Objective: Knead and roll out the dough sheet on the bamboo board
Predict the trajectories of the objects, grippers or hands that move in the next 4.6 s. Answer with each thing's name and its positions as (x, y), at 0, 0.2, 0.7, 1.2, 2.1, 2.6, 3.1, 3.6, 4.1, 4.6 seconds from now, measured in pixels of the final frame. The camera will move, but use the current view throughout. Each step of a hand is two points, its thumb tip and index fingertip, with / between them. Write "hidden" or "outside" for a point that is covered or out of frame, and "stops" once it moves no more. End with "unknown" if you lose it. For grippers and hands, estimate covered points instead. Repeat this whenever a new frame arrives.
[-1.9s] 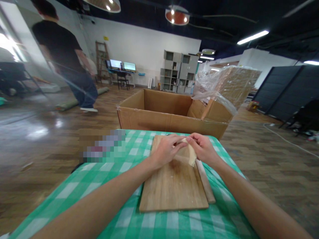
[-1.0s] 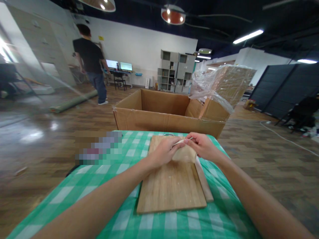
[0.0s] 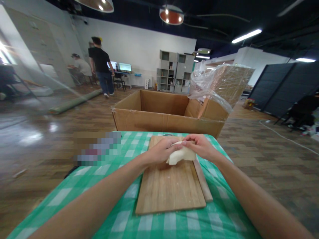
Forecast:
pale dough sheet: (181, 154) (184, 150) (185, 149) (186, 151) (179, 156) (182, 161) (183, 161) (183, 163) (183, 160) (179, 154)
left hand: (184, 145)/(186, 149) (182, 142)/(184, 146) (183, 143)/(181, 148) (184, 145)/(182, 146) (180, 138)/(182, 146) (184, 145)/(187, 149) (184, 146)/(184, 154) (185, 147)/(184, 154) (182, 144)/(182, 151) (178, 139)/(180, 139)
right hand: (183, 142)/(183, 144) (185, 139)/(186, 145) (184, 137)/(188, 145) (186, 135)/(191, 144) (180, 142)/(183, 149) (183, 141)/(183, 146) (185, 138)/(185, 148) (185, 139)/(185, 147) (185, 138)/(185, 146) (183, 141)/(184, 148)

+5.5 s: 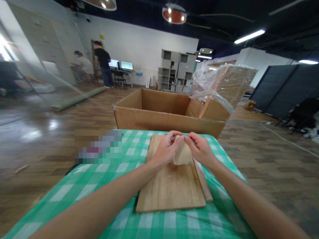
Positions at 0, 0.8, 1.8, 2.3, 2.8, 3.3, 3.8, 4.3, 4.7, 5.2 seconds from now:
pale dough sheet: (182, 152) (178, 147) (180, 153) (180, 155) (180, 160) (182, 160) (183, 158) (181, 161) (184, 160) (185, 151)
left hand: (182, 137)/(184, 139) (184, 142)/(183, 141) (184, 141)/(181, 142) (182, 140)/(183, 146) (180, 142)/(182, 148) (184, 145)/(183, 150) stops
right hand: (185, 138)/(185, 144) (185, 135)/(187, 141) (192, 131)/(189, 145) (186, 137)/(189, 149) (181, 142)/(184, 154) (184, 140)/(184, 149) (184, 138)/(184, 149) (182, 140)/(184, 151) (182, 139)/(183, 148) (188, 135)/(189, 145)

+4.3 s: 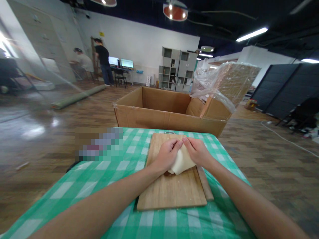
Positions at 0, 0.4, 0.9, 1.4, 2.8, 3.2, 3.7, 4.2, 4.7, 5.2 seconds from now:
pale dough sheet: (182, 159) (185, 158) (186, 150) (188, 156) (186, 154) (184, 153) (180, 154) (180, 156) (181, 155) (183, 157)
left hand: (183, 142)/(184, 148) (185, 144)/(184, 152) (185, 143)/(184, 150) (187, 147)/(186, 144) (183, 141)/(185, 140) (182, 142)/(184, 138) (180, 139)/(181, 139) (181, 141)/(180, 142) (182, 141)/(184, 140) (182, 143)/(182, 138)
right hand: (183, 139)/(185, 150) (183, 138)/(184, 147) (189, 134)/(190, 144) (184, 139)/(190, 146) (185, 141)/(183, 139) (188, 143)/(184, 140) (183, 141)/(182, 142) (182, 139)/(184, 147) (182, 142)/(182, 145) (181, 143)/(183, 147)

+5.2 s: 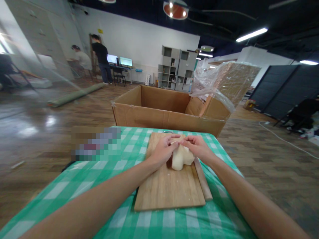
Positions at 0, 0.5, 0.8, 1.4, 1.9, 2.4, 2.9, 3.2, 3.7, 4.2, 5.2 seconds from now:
pale dough sheet: (181, 156) (180, 151) (181, 148) (179, 151) (178, 147) (175, 150) (167, 164) (166, 164) (166, 164) (166, 165) (168, 163)
left hand: (181, 143)/(181, 137) (178, 137)/(179, 140) (180, 138)/(181, 138) (181, 138)/(182, 141) (178, 134)/(179, 136) (177, 138)/(175, 144) (162, 157)/(162, 153) (160, 155)/(160, 154) (159, 151)/(159, 150) (160, 152)/(159, 149) (161, 150)/(159, 148)
right hand: (180, 142)/(181, 146) (181, 139)/(181, 142) (183, 138)/(182, 140) (182, 142)/(178, 142) (182, 139)/(181, 140) (184, 155)/(181, 154) (168, 165)/(166, 148) (166, 167)/(168, 150) (165, 171)/(169, 148) (160, 175)/(161, 152) (155, 215)/(148, 170)

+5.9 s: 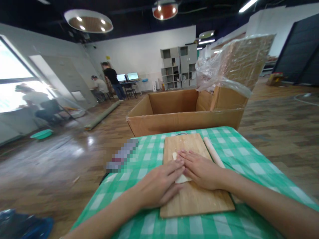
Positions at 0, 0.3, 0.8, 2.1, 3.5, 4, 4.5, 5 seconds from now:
left hand: (179, 182)/(186, 167) (175, 191)/(183, 172) (172, 200)/(180, 177) (185, 202)/(182, 180) (185, 210)/(183, 185) (182, 206)/(182, 190) (174, 185)/(180, 177) (174, 185)/(181, 182)
right hand: (183, 171)/(175, 159) (184, 171)/(175, 158) (183, 174)/(171, 161) (182, 174)/(170, 160) (177, 181)/(167, 163) (181, 186)/(167, 175) (185, 186)/(174, 183) (193, 201)/(177, 186)

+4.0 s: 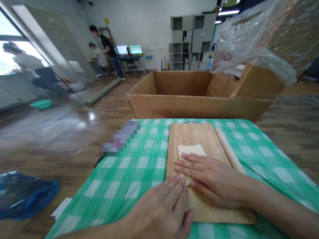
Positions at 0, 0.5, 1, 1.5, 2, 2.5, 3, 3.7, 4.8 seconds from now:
pale dough sheet: (192, 163) (193, 162) (194, 164) (194, 163) (195, 162) (195, 163) (195, 162) (195, 163) (195, 182)
left hand: (192, 212)/(192, 190) (183, 184)/(190, 175) (183, 185)/(190, 180) (187, 187)/(196, 176) (190, 195)/(199, 183) (187, 201)/(202, 181) (192, 206)/(206, 182) (187, 203)/(205, 182) (193, 203)/(198, 182)
right hand: (191, 186)/(174, 171) (195, 186)/(182, 182) (204, 206)/(185, 185) (210, 205)/(194, 180) (215, 206)/(197, 184) (222, 192)/(205, 176) (219, 205)/(201, 179) (226, 209)/(206, 186) (216, 198)/(203, 178)

